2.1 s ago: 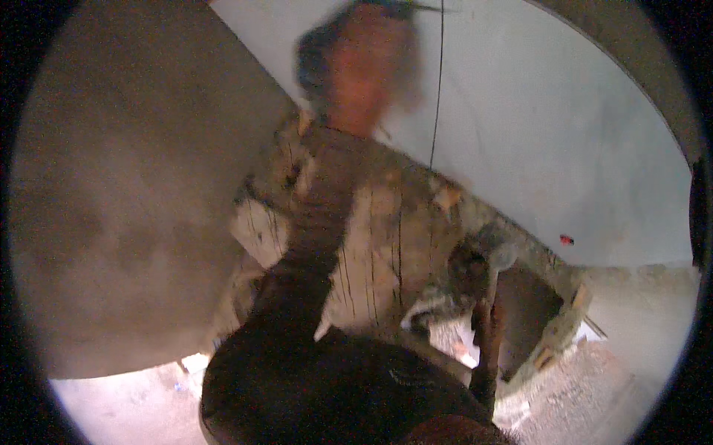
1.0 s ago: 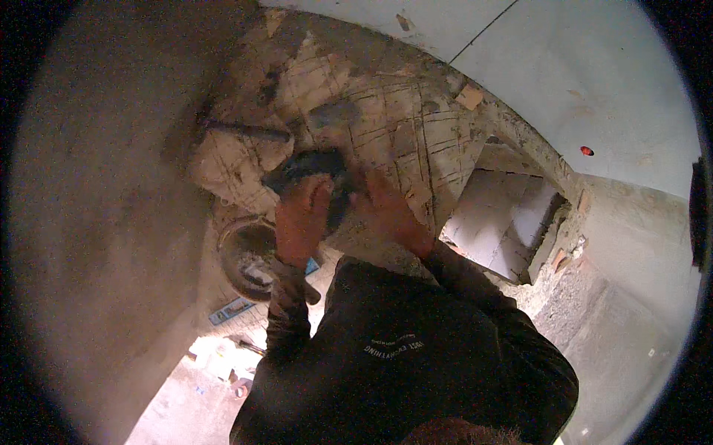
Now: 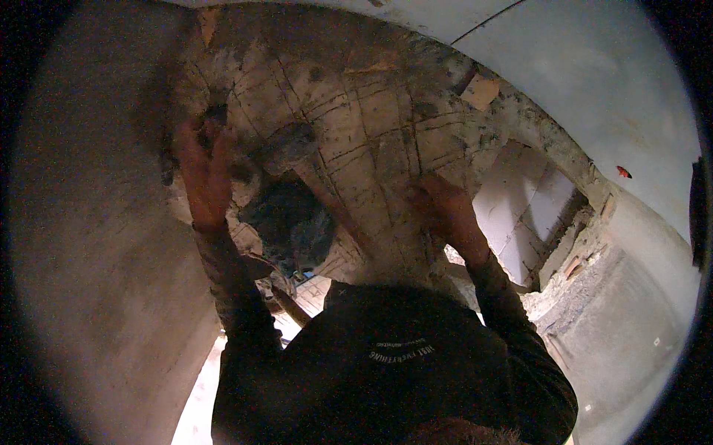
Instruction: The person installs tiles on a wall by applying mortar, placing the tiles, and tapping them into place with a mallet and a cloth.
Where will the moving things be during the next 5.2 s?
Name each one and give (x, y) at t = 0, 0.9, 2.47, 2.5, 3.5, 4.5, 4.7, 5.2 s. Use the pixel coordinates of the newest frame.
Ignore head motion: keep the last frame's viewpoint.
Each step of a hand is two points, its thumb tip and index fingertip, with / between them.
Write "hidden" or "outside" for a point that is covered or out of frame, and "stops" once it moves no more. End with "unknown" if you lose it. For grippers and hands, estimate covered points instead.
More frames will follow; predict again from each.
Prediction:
putty knife with dark handle: (217, 111) (338, 73) (338, 63) (338, 63) (339, 54) (340, 52) (340, 50) (341, 39)
left hand: (229, 127)/(209, 113) (352, 94)/(319, 78) (330, 63)/(344, 75) (332, 65)/(345, 77) (345, 64)/(340, 78) (335, 66)/(340, 70) (341, 60)/(347, 74) (346, 50)/(351, 62)
right hand: (413, 199)/(415, 188) (420, 193)/(422, 183) (419, 175)/(419, 170) (420, 175)/(420, 171) (392, 89)/(409, 80) (378, 56)/(378, 41) (384, 55)/(384, 41) (386, 41)/(388, 27)

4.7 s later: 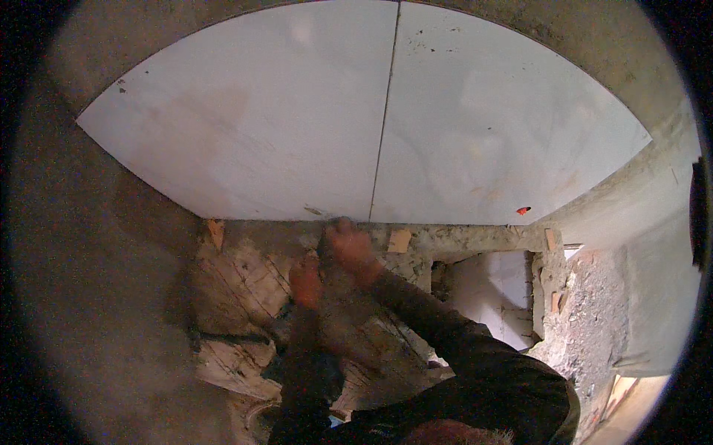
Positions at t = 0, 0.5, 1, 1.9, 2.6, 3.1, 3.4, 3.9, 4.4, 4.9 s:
claw hammer: (223, 337) (223, 337) (223, 337) (223, 337) (274, 322) (303, 281) (302, 252) (314, 277) (294, 280) (282, 274)
putty knife with dark handle: (309, 246) (307, 238) (211, 309) (222, 353) (252, 352) stops
left hand: (311, 252)/(317, 262) (313, 245)/(318, 253) (221, 307)/(221, 311) (246, 345)/(235, 349) (260, 383)/(251, 363) (255, 259)/(254, 258) (266, 205)/(263, 213) (262, 277)/(251, 257) (266, 232)/(256, 238) (264, 216)/(253, 222)
right hand: (337, 241)/(334, 232) (335, 231)/(334, 221) (336, 238)/(334, 228) (334, 347)/(314, 320) (314, 325)/(310, 316) (342, 289)/(330, 299) (335, 284)/(324, 289) (342, 297)/(338, 282) (344, 283)/(340, 276) (337, 262)/(329, 251)

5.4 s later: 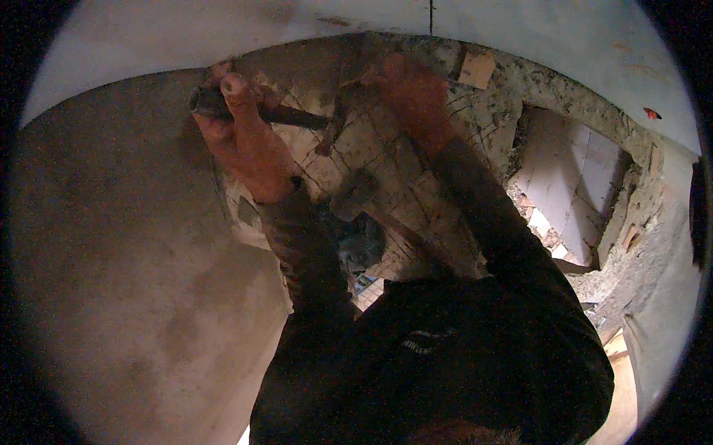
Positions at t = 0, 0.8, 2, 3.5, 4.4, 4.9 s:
claw hammer: (299, 118) (331, 97) (265, 71) (284, 58) (291, 81) (297, 80)
left hand: (229, 79)/(227, 79) outside/(277, 13) (189, 52)/(192, 77) (187, 54)/(188, 54) (207, 76)/(213, 76) (210, 81)/(218, 78)
right hand: (387, 82)/(376, 72) (385, 79)/(391, 66) (381, 81)/(390, 67) (393, 69)/(368, 43) (380, 85)/(391, 67) (381, 90)/(377, 70)

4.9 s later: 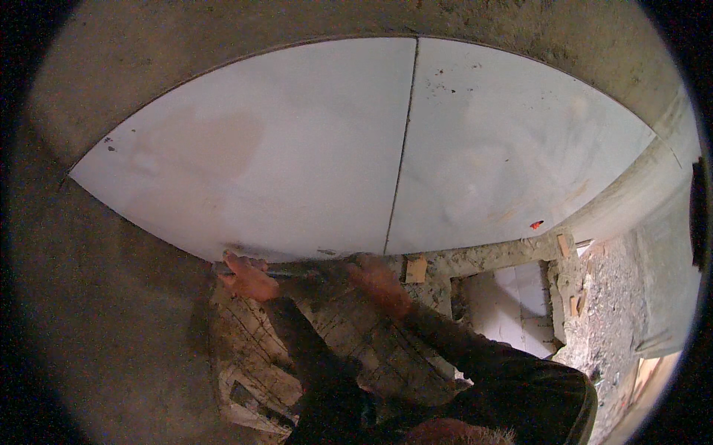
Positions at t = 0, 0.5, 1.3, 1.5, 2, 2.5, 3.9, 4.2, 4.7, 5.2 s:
claw hammer: (290, 274) (285, 263) (282, 265) (279, 261) (289, 264) (285, 264) (298, 261) stops
left hand: (226, 256)/(226, 256) (226, 238)/(224, 242) (216, 234)/(221, 236) (218, 228)/(220, 236) (229, 228)/(231, 232) (230, 230)/(231, 233) (241, 224)/(241, 225) (240, 225)/(242, 226) (241, 224)/(238, 226) (241, 221)/(238, 222)
right hand: (353, 282)/(350, 267) (371, 285)/(376, 279) (379, 287)/(375, 287) (361, 292)/(364, 282) (359, 294)/(362, 291) (360, 282)/(363, 270) (353, 269)/(349, 254) (351, 273)/(344, 261) (348, 272)/(342, 258) (354, 279)/(349, 261)

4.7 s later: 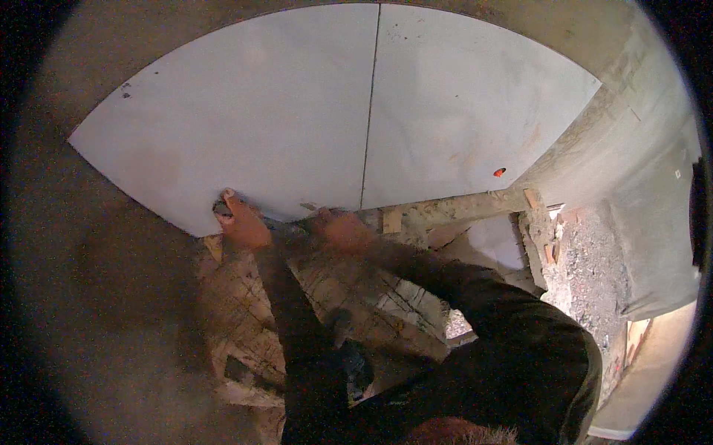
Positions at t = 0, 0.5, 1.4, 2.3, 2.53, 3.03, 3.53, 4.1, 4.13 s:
left hand: (226, 191)/(220, 198) (225, 188)/(221, 194) (236, 192)/(228, 197) (205, 203)/(211, 211) (207, 199)/(211, 207) (219, 196)/(221, 204) (222, 202)/(220, 198) (226, 187)/(242, 198) (225, 187)/(242, 199)
right hand: (326, 236)/(319, 223) (333, 242)/(326, 226) (324, 229)/(323, 214) (334, 244)/(328, 227) (337, 241)/(330, 228) (335, 244)/(333, 234) (335, 244)/(331, 225) (352, 225)/(337, 220) (353, 224)/(339, 221)

